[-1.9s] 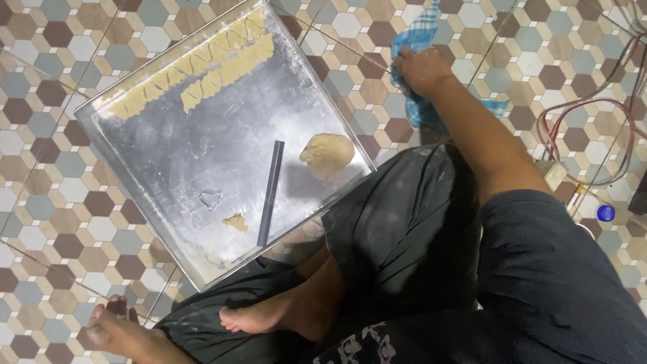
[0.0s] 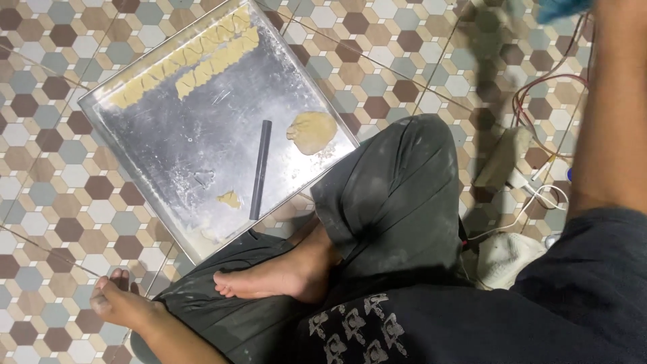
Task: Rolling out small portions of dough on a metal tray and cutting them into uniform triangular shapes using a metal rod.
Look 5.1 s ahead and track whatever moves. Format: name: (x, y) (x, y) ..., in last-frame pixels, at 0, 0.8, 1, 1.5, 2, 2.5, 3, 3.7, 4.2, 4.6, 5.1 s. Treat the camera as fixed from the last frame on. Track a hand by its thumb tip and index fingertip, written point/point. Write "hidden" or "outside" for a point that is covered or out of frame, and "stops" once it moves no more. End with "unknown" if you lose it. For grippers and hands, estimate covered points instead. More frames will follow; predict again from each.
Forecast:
blue checked cloth: hidden (571, 58) (520, 88) (483, 126) stops
large dough lump: (312, 132) (312, 132) (312, 132) (312, 132) (312, 132) (312, 139) (313, 131) (309, 134) (306, 123) (319, 116) (307, 125)
left hand: (102, 282)/(103, 277) (125, 271)/(127, 268) (137, 266)/(138, 261) (177, 242)/(167, 237) (183, 232)/(169, 231) (190, 236)/(182, 233) (201, 214)/(193, 207) (234, 203)/(236, 197) (228, 193)/(224, 189) stops

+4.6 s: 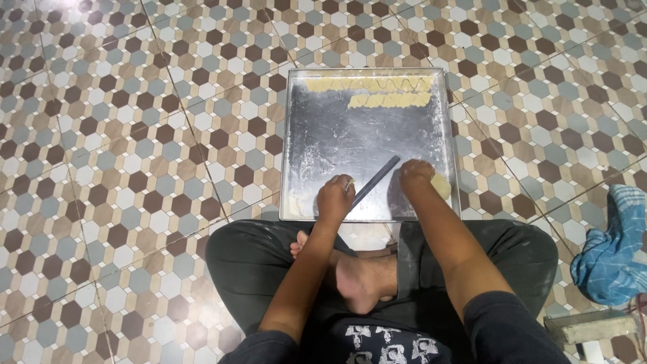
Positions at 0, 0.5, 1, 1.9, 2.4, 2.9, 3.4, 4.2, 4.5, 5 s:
large dough lump: (435, 185) (423, 184) (435, 189) (422, 191) (415, 189) (419, 187) stops
small dough piece: (346, 185) (345, 183) (344, 183) (362, 189) (404, 182) hidden hidden hidden hidden hidden
left hand: (351, 187)/(350, 184) (348, 187)/(347, 183) (348, 188)/(348, 183) (364, 194)/(367, 190) (408, 184)/(404, 189) (411, 197)/(414, 174) (409, 189)/(412, 182) (408, 185)/(416, 177) (409, 189)/(415, 179) (406, 188)/(414, 184)
right hand: (412, 176)/(414, 175) (418, 178)/(424, 176) (412, 178)/(416, 178) (421, 180)/(423, 180) (408, 182)/(415, 178) (412, 175)/(411, 182) (416, 179)/(415, 181) (420, 182)/(419, 183) (418, 184)/(421, 187) (417, 181)/(421, 181)

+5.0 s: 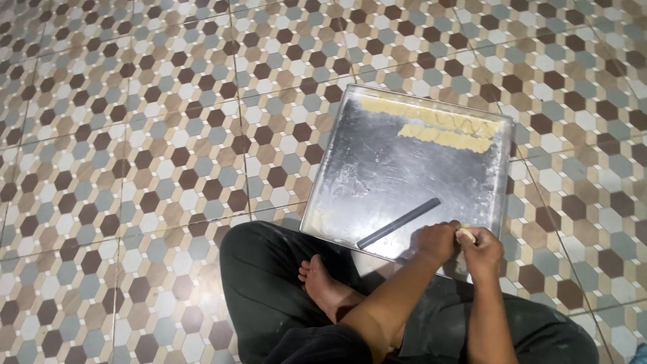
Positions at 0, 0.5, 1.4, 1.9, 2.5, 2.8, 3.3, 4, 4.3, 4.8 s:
large dough lump: (466, 241) (465, 235) (486, 244) stops
small dough piece: hidden hidden hidden (418, 225) (417, 221) (422, 221) (429, 225) (401, 217) stops
left hand: (448, 236)/(457, 234) (445, 234)/(445, 219) (415, 219)/(414, 217) (419, 226)/(422, 212) (420, 223)/(415, 221) (418, 224)/(419, 222) (424, 214)/(433, 219) (399, 210)/(403, 207) (391, 197)/(392, 218) (407, 214)/(411, 210)
right hand: (461, 232)/(466, 232) (475, 234)/(482, 233) (407, 241)/(422, 217) (415, 238)/(421, 221) (420, 234)/(422, 221) (422, 233)/(425, 218) (427, 228)/(428, 220) (417, 228)/(430, 212) (427, 228)/(439, 213) (428, 229)/(437, 215)

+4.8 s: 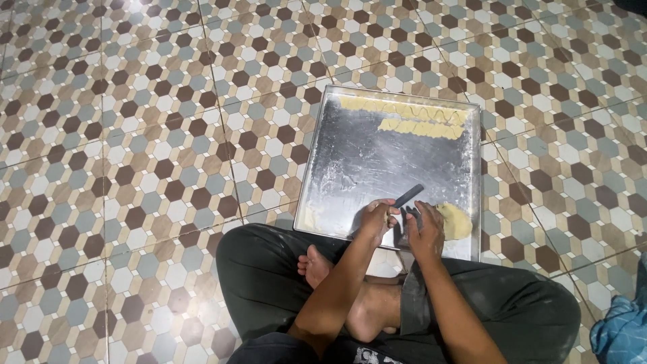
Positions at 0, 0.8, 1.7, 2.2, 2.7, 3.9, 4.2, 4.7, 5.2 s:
large dough lump: (453, 221) (453, 221) (453, 221) (453, 221) (462, 227) (466, 223) stops
small dough piece: (384, 209) hidden (404, 227) (409, 221) (404, 219) (408, 224) (409, 223) (415, 224) (415, 232)
left hand: (388, 205)/(390, 201) (397, 207)/(392, 223) (390, 198)/(411, 215) (416, 226)/(409, 224) (402, 215)/(402, 217) (408, 214)/(407, 217) (408, 214)/(408, 218) (416, 226)/(412, 224) (418, 232)/(419, 216)
right hand: (408, 216)/(415, 202) (412, 214)/(418, 201) (396, 236)/(408, 219) (414, 231)/(416, 217) (446, 228)/(455, 220) (471, 227)/(467, 228) (450, 230)/(449, 226) (424, 230)/(419, 227) (419, 228)/(417, 238)

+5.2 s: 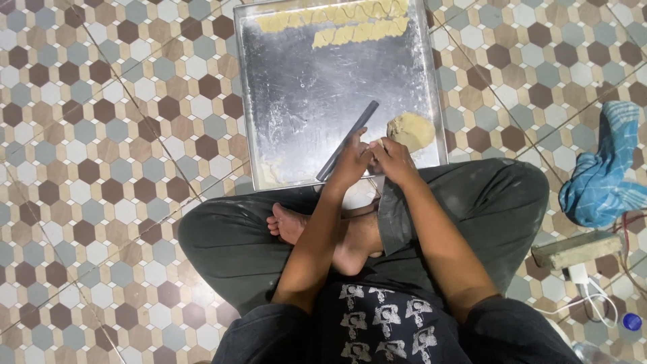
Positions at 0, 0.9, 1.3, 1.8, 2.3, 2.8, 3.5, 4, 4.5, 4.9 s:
small dough piece: (368, 150) hidden hidden hidden hidden hidden (363, 136) (359, 138) stops
left hand: (370, 150)/(368, 132) (359, 129)/(359, 141) (355, 128)/(352, 141) (350, 123)/(352, 141) (356, 121)/(354, 136) (349, 120)/(363, 126) (348, 119)/(364, 118) (355, 119)/(356, 136) stops
right hand: (370, 145)/(372, 155) (361, 140)/(364, 157) (362, 137)/(354, 159) (355, 140)/(347, 143) (365, 139)/(356, 144) (360, 137)/(354, 144) (358, 137)/(354, 144) (361, 140)/(357, 151) (363, 137)/(362, 146) (362, 139)/(358, 141)

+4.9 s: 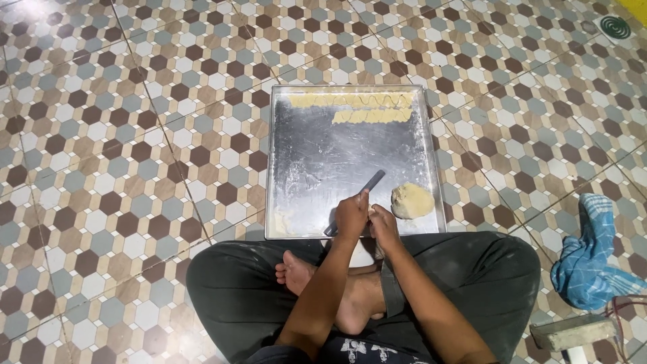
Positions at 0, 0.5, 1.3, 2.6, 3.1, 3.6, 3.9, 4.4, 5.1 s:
small dough piece: (368, 212) (368, 213) (360, 216) (347, 214) (350, 219) stops
dark metal rod: (363, 193) (363, 193) (363, 193) (367, 222) (365, 223) (362, 220) (357, 218) (355, 209) (349, 194)
small triangular metal cutter: hidden hidden hidden hidden (334, 205) (316, 202) hidden hidden hidden
left hand: (366, 191)/(364, 212) (359, 196)/(364, 211) (354, 195)/(355, 221) (343, 209)/(342, 205) (334, 214)/(344, 208) (316, 210)/(315, 204) (330, 206)/(323, 197) (338, 211)/(326, 196) (340, 201)/(331, 182)
right hand: (371, 213)/(366, 214) (369, 216)/(371, 227) (365, 216)/(361, 218) (369, 236)/(361, 233) (366, 241)/(359, 235) (362, 234)/(357, 227) (359, 232)/(355, 223) (353, 211)/(363, 190) (355, 199)/(364, 179)

